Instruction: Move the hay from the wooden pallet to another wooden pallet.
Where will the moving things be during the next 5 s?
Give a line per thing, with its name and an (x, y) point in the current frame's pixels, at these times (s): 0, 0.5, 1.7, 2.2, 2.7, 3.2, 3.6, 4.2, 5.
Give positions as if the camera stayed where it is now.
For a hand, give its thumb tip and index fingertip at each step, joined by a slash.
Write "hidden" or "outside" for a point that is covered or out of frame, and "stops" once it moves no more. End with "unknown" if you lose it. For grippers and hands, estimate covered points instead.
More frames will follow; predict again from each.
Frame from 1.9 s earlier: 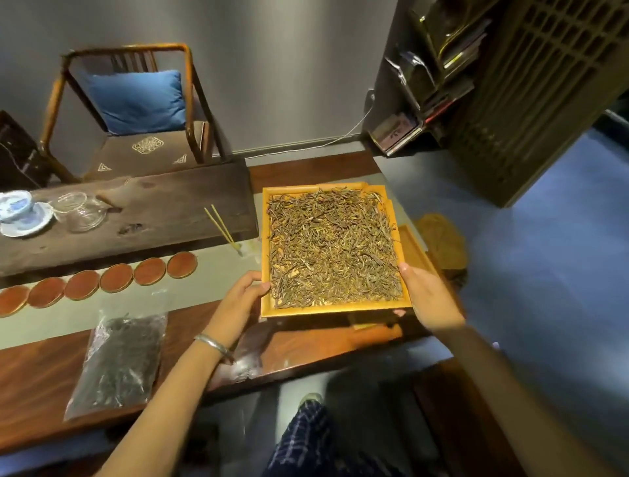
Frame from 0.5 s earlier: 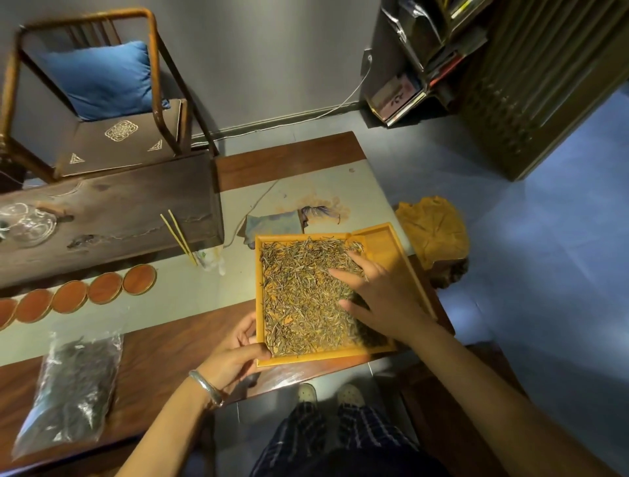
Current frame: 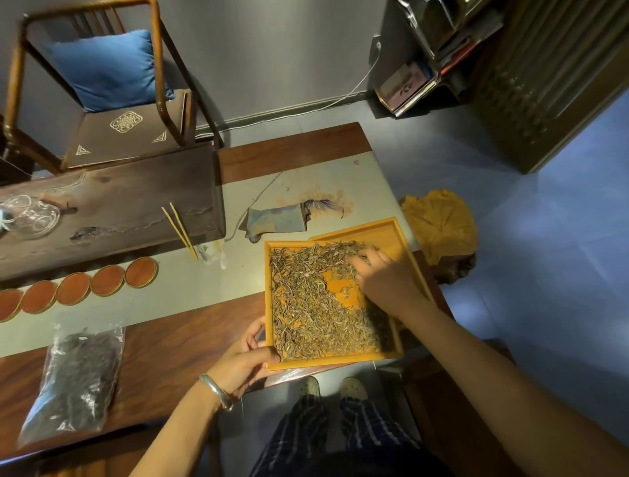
pile of hay-like dried leaves: (319, 305) (324, 308) (336, 314) (342, 311) (341, 316) (348, 322) (350, 314) (366, 276) (380, 255)
right hand: (366, 271)/(350, 256) (379, 258)/(368, 247) (378, 261)/(371, 246) (366, 329)/(356, 293) (372, 286)/(368, 262) (346, 309)/(340, 283) (322, 336)/(313, 315) (373, 269)/(371, 263) (365, 281)/(358, 267)

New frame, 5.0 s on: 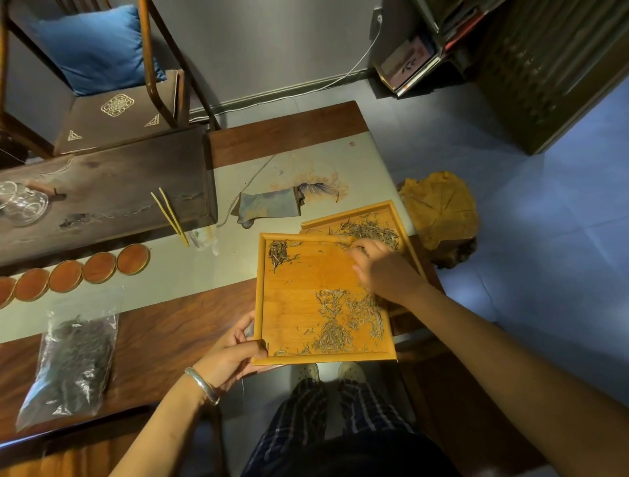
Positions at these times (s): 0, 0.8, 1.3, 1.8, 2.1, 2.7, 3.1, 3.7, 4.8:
square wooden tray: (321, 298) (322, 300) (318, 298) (323, 300) (324, 300) (326, 298) (314, 301) (307, 302) (302, 279)
left hand: (268, 357)/(277, 315) (271, 361)/(278, 321) (268, 358)/(275, 317) (267, 358)/(277, 318) (266, 356)/(278, 317) (269, 355)/(281, 313) (260, 361)/(270, 322) (253, 362)/(263, 322) (251, 340)/(260, 300)
right hand: (359, 266)/(351, 252) (357, 302)/(352, 283) (358, 283)/(357, 258) (372, 278)/(367, 267) (386, 246)/(380, 249) (292, 276)/(283, 261) (352, 272)/(348, 266) (380, 259)/(377, 258) (286, 197)/(281, 190)

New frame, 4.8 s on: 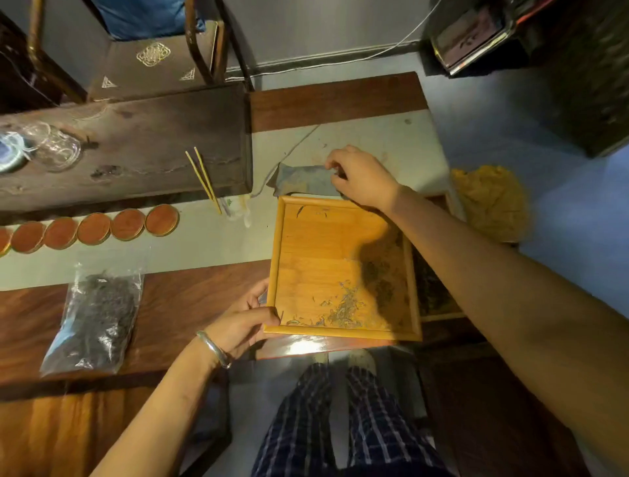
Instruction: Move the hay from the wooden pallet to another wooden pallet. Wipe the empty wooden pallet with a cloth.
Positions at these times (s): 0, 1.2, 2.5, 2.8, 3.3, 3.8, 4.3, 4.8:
square wooden tray: (343, 268) (342, 278) (359, 282) (359, 287) (343, 277) (341, 262) (343, 265) (331, 264)
gray-blue cloth: (307, 181) (310, 248) (305, 227) (332, 228) (342, 260) (316, 291) (313, 290) (345, 299)
left hand: (282, 325)/(294, 283) (284, 336)/(293, 291) (295, 332)/(305, 291) (297, 336)/(308, 294) (287, 328)/(297, 286) (287, 321)/(300, 278) (292, 314)/(302, 275) (281, 316)/(293, 275)
right hand: (334, 173)/(329, 166) (308, 265)/(329, 247) (310, 230)/(308, 210) (335, 236)/(334, 221) (334, 237)/(339, 221) (304, 291)/(306, 277) (300, 286)/(297, 273) (339, 304)/(330, 295)

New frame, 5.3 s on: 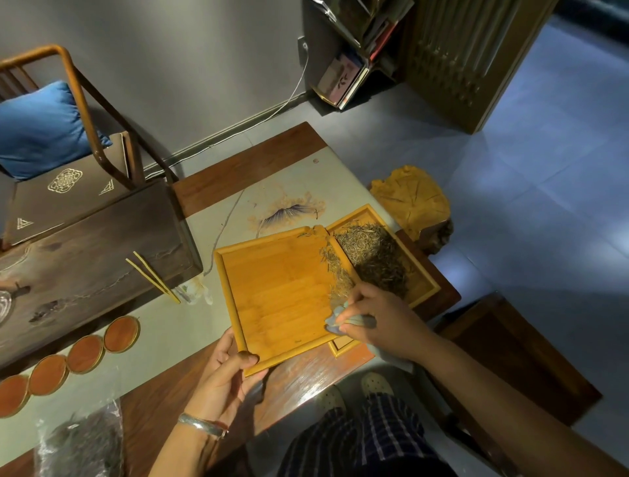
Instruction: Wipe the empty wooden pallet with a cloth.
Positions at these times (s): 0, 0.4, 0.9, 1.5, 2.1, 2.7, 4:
square wooden tray: (289, 296) (299, 305) (304, 307) (302, 317) (299, 310) (302, 310) (300, 324)
gray-blue cloth: (349, 322) (352, 297) (327, 339) (359, 337) (368, 328) (358, 282) (352, 293)
left hand: (257, 364)/(258, 322) (254, 367)/(260, 328) (265, 373)/(267, 331) (254, 380)/(260, 340) (250, 372)/(260, 336) (252, 368)/(257, 331) (237, 383)/(250, 344)
right hand: (339, 327)/(335, 318) (344, 299)/(341, 295) (317, 344)/(312, 338) (355, 342)/(350, 337) (368, 328)/(378, 331) (356, 287)/(353, 281) (351, 294)/(355, 293)

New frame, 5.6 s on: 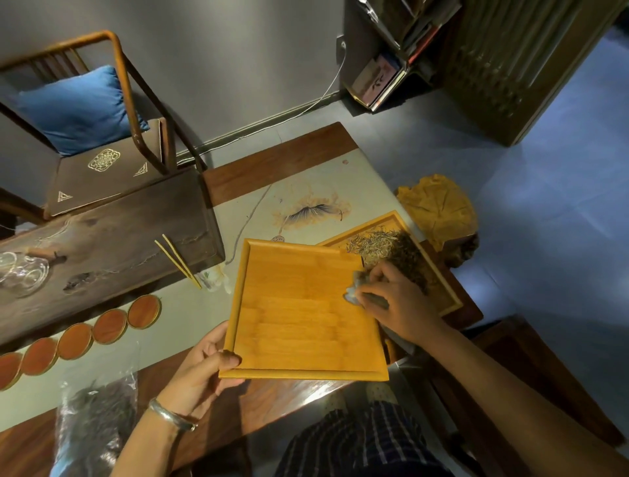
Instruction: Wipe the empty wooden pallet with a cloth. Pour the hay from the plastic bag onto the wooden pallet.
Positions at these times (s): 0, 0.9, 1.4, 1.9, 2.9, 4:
square wooden tray: (305, 310) (223, 317) (200, 334) (194, 324) (181, 389) (205, 379)
gray-blue cloth: (360, 291) (309, 222) (249, 249) (258, 238) (243, 253) (243, 253)
left hand: (242, 367)/(258, 330) (178, 397)/(187, 357) (165, 423)/(169, 388) (162, 413)/(157, 377) (131, 471)/(139, 422) (159, 455)/(149, 407)
right hand: (360, 299)/(358, 293) (300, 209)/(300, 207) (259, 245)/(257, 249) (259, 245)/(253, 245) (242, 357)/(228, 355) (256, 352)/(252, 341)

